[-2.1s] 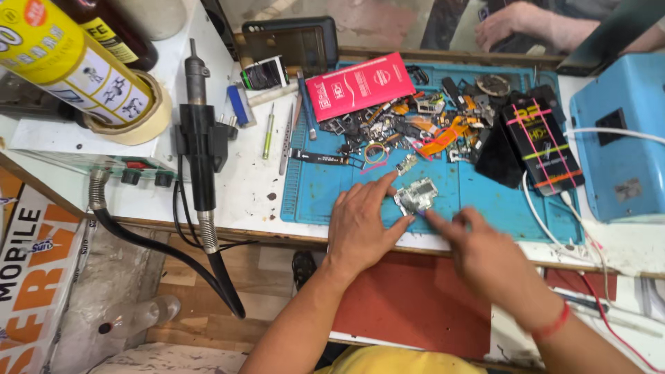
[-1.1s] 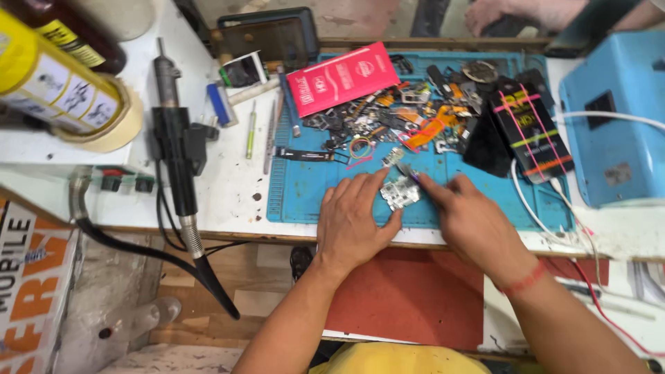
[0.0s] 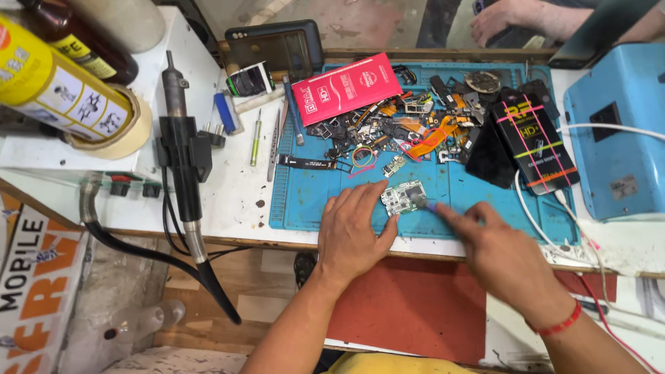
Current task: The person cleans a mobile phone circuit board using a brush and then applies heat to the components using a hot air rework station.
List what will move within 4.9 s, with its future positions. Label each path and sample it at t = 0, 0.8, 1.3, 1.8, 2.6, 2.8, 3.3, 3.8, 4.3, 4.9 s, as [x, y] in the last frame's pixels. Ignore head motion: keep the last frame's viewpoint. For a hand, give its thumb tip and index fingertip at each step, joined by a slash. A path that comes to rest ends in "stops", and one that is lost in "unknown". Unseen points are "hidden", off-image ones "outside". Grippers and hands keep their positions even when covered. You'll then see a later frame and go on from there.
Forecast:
purple-handled toothbrush: [429, 206] [414, 179] [420, 194] [416, 204] [421, 212] [414, 220] [409, 206] [421, 202] [424, 199] [413, 204]
left hand: [393, 216]/[383, 178] [395, 219]/[385, 179] [395, 218]/[385, 177] [396, 217]/[390, 194] [402, 228]/[393, 220] stops
right hand: [470, 231]/[440, 193] [455, 207]/[413, 185] [453, 209]/[408, 193] [456, 246]/[423, 199] [451, 235]/[430, 202] [452, 246]/[425, 206] [451, 234]/[422, 196] [460, 240]/[426, 198] [451, 242]/[421, 201] [448, 226]/[419, 190]

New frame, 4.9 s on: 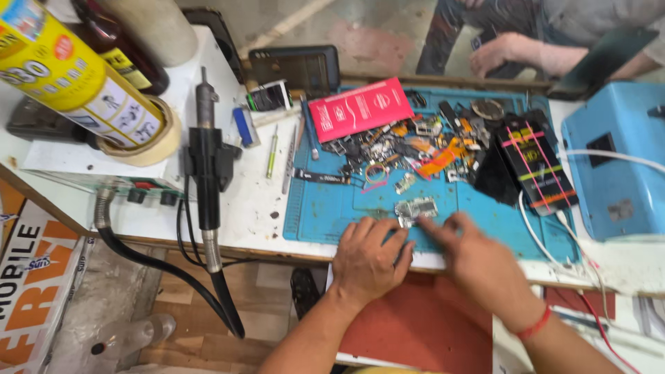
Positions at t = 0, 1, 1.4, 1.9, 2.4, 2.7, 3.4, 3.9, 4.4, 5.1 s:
purple-handled toothbrush: [419, 219] [411, 231] [431, 205] [436, 201] [432, 201] [428, 213] [418, 213] [443, 212] [428, 216] [419, 216]
left hand: [410, 243]/[403, 231] [409, 235]/[392, 205] [409, 237]/[392, 209] [409, 236]/[391, 209] [410, 238]/[393, 209] [410, 237]/[392, 207] [408, 235]/[395, 209] [410, 239]/[393, 204] [404, 237]/[390, 208] [404, 238]/[388, 210]
right hand: [452, 241]/[425, 205] [451, 257]/[421, 219] [459, 249]/[434, 214] [460, 242]/[435, 206] [461, 246]/[434, 205] [452, 254]/[424, 214] [450, 263]/[424, 217] [468, 247]/[443, 207] [453, 253]/[431, 209] [451, 251]/[426, 210]

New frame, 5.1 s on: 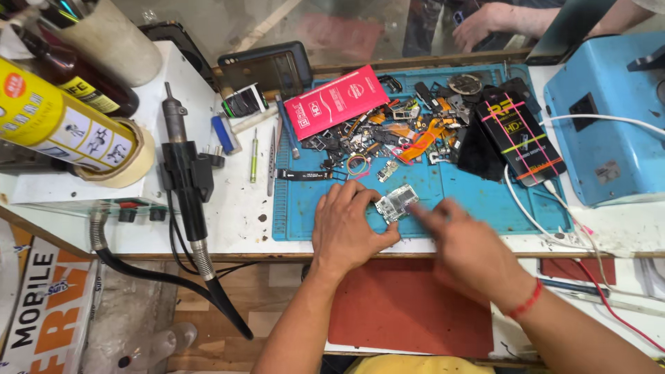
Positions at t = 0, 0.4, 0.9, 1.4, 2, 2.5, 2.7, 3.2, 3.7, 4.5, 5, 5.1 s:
purple-handled toothbrush: [408, 206] [404, 222] [399, 219] [400, 209] [402, 185] [407, 194] [424, 206] [411, 212] [413, 200] [385, 205] [404, 213] [421, 198]
left hand: [393, 228]/[377, 202] [395, 224]/[381, 197] [393, 228]/[380, 200] [392, 224]/[383, 218] [396, 233]/[392, 220] [399, 234]/[392, 220] [398, 223]/[379, 196] [398, 220]/[380, 198] stops
right hand: [443, 238]/[415, 199] [442, 254]/[412, 210] [437, 257]/[408, 211] [447, 221]/[403, 201] [442, 200]/[403, 191] [446, 202]/[407, 189] [460, 227]/[426, 197] [453, 232]/[418, 201] [454, 208]/[406, 196] [438, 212]/[391, 197] [444, 245]/[416, 199] [445, 248]/[420, 202]

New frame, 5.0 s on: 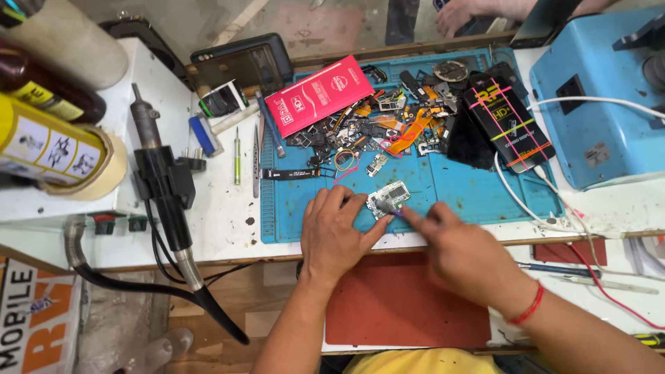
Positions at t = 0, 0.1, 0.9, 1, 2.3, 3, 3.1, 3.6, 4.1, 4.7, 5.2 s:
purple-handled toothbrush: [396, 211] [412, 195] [407, 208] [401, 210] [411, 189] [408, 202] [402, 207] [376, 227] [395, 265] [373, 200] [377, 229]
left hand: [388, 218]/[366, 199] [387, 222]/[367, 201] [389, 224]/[372, 197] [387, 224]/[368, 198] [384, 230]/[365, 204] [383, 227]/[364, 203] [382, 226]/[365, 202] [397, 240]/[390, 227] [385, 279]/[392, 272] [359, 246]/[362, 220] [354, 258]/[358, 232]
right hand: [438, 242]/[408, 197] [439, 246]/[412, 199] [437, 247]/[407, 202] [441, 244]/[408, 200] [440, 232]/[409, 199] [443, 228]/[408, 199] [437, 240]/[402, 211] [397, 259]/[393, 212] [421, 262]/[406, 243] [402, 217]/[398, 177] [403, 217]/[399, 181]

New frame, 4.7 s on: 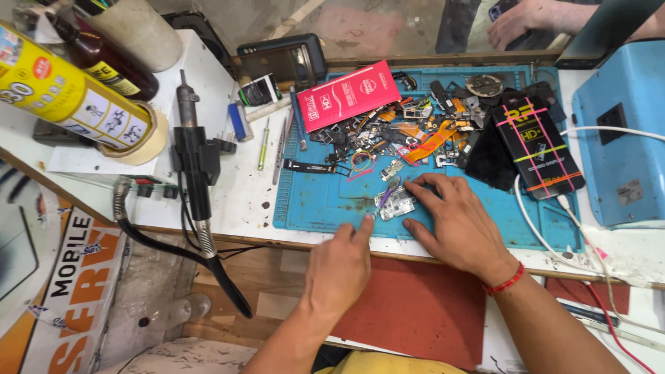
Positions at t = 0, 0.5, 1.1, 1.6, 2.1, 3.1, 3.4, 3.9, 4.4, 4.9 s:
purple-handled toothbrush: [381, 203] [381, 232] [378, 238] [380, 225] [377, 236] [423, 211] [397, 229] [404, 233] [418, 223] [417, 218]
silver phone circuit board: [396, 202] [396, 207] [395, 209] [394, 210] [396, 208] [394, 211] [398, 208] [402, 217] [395, 215] [391, 217]
left hand: [361, 245]/[367, 221] [355, 256]/[362, 232] [353, 269]/[361, 245] [358, 277]/[365, 245] [347, 277]/[358, 242] [387, 255]/[380, 228] [388, 248]/[383, 221] [386, 236]/[382, 204] [380, 238]/[374, 205] [381, 238]/[374, 205]
right hand: [407, 223]/[408, 182] [408, 223]/[408, 187] [410, 221]/[407, 193] [411, 227]/[407, 197] [412, 219]/[409, 190] [436, 267]/[428, 215] [424, 265]/[406, 225] [424, 275]/[414, 230] [423, 262]/[416, 226] [427, 277]/[412, 229]

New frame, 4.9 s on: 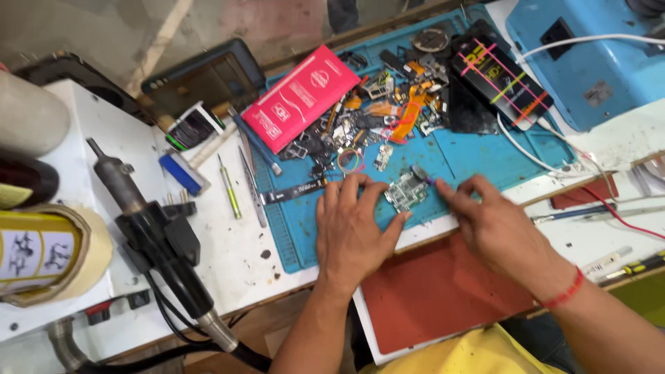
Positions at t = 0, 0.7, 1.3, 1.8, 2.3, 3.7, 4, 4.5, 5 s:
purple-handled toothbrush: [429, 181] [411, 174] [424, 168] [411, 180] [413, 188] [421, 182] [428, 165] [419, 189] [408, 193]
silver phone circuit board: [406, 191] [405, 180] [420, 189] [419, 192] [411, 181] [408, 182] [408, 184] [407, 181] [409, 178]
left hand: [410, 215]/[388, 186] [410, 217]/[385, 192] [416, 214]/[390, 190] [418, 214]/[394, 189] [413, 218]/[400, 198] [410, 217]/[402, 203] stops
right hand: [464, 232]/[430, 194] [462, 207]/[414, 186] [470, 173]/[421, 175] [463, 185]/[413, 174] [463, 212]/[420, 175] [461, 199]/[425, 171] [470, 206]/[432, 177] [463, 208]/[420, 181] [457, 206]/[412, 175]

